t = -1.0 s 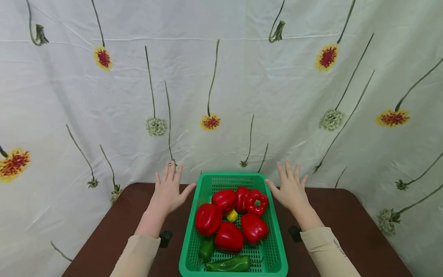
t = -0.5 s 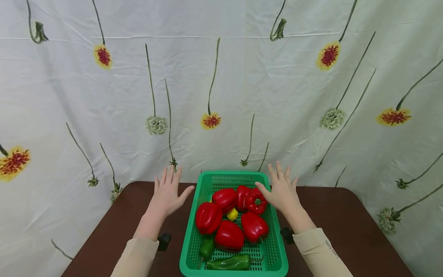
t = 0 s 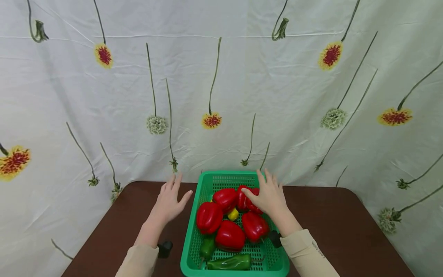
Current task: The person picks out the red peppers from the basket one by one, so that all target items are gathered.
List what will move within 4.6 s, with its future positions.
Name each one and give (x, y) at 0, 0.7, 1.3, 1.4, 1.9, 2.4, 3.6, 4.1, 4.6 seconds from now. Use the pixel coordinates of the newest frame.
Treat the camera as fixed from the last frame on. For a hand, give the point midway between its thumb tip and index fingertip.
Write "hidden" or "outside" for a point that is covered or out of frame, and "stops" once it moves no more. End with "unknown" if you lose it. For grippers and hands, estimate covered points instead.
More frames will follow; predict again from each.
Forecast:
red bell pepper: (255, 201) (253, 199) (252, 197) (251, 197) (257, 187) (277, 181) (294, 205) (293, 206) (290, 206)
left hand: (178, 182) (184, 197) (187, 201) stops
right hand: (242, 179) (238, 191) (240, 196) (240, 195) (245, 185) (274, 176) (288, 204) (289, 204) (291, 198)

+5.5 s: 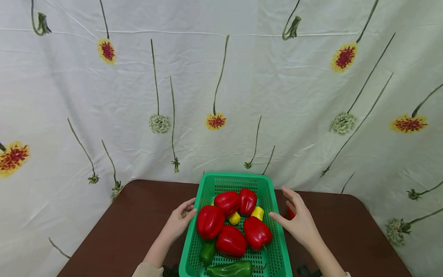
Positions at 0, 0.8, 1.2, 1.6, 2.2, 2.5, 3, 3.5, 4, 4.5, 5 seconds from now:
red bell pepper: (258, 233) (258, 233) (255, 233) (254, 232) (257, 224) (264, 214) (289, 198) (319, 199) (326, 212) (322, 220) (318, 221)
right hand: (266, 199) (240, 230) (239, 233) (241, 235) (244, 223) (253, 211) (284, 194) (316, 195) (326, 207) (320, 214) (319, 216)

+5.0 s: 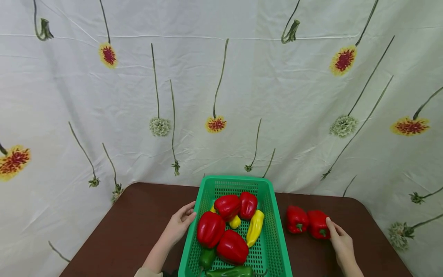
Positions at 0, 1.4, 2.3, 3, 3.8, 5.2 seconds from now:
red bell pepper: (233, 246) (233, 246) (233, 246) (233, 246) (228, 243) (270, 220)
right hand: (320, 219) (312, 196) (244, 220) (221, 240) (221, 243) (267, 213)

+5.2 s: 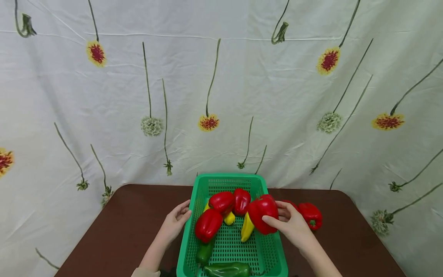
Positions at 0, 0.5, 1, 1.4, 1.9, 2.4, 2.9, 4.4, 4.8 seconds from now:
red bell pepper: (264, 214) (295, 220) (296, 235) (297, 241) stops
right hand: (261, 208) (292, 216) (293, 230) (293, 237) (296, 240) (296, 238) (298, 225) (209, 208) (207, 214)

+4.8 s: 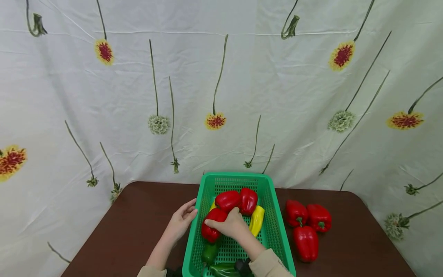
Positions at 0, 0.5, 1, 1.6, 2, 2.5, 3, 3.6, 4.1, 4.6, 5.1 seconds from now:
red bell pepper: (214, 225) (215, 228) (221, 227) (255, 203) (281, 209) (322, 219) (333, 236) (333, 245) stops
right hand: (213, 214) (211, 221) (218, 219) (253, 199) (279, 205) (320, 216) (331, 232) (332, 243) (331, 247) stops

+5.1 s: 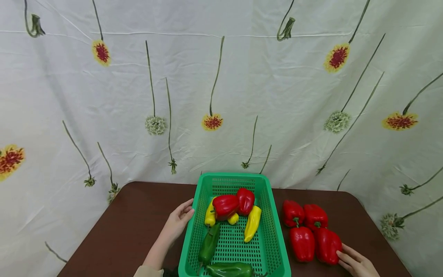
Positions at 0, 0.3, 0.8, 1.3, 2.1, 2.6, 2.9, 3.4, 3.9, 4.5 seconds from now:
red bell pepper: (226, 206) (226, 206) (226, 206) (226, 206) (226, 206) (223, 207) (223, 207) (222, 205) (230, 198) (264, 195)
right hand: (327, 247) (328, 246) (329, 222) (294, 194) (223, 196) (211, 207) (211, 208) (212, 206) (221, 196) (261, 190)

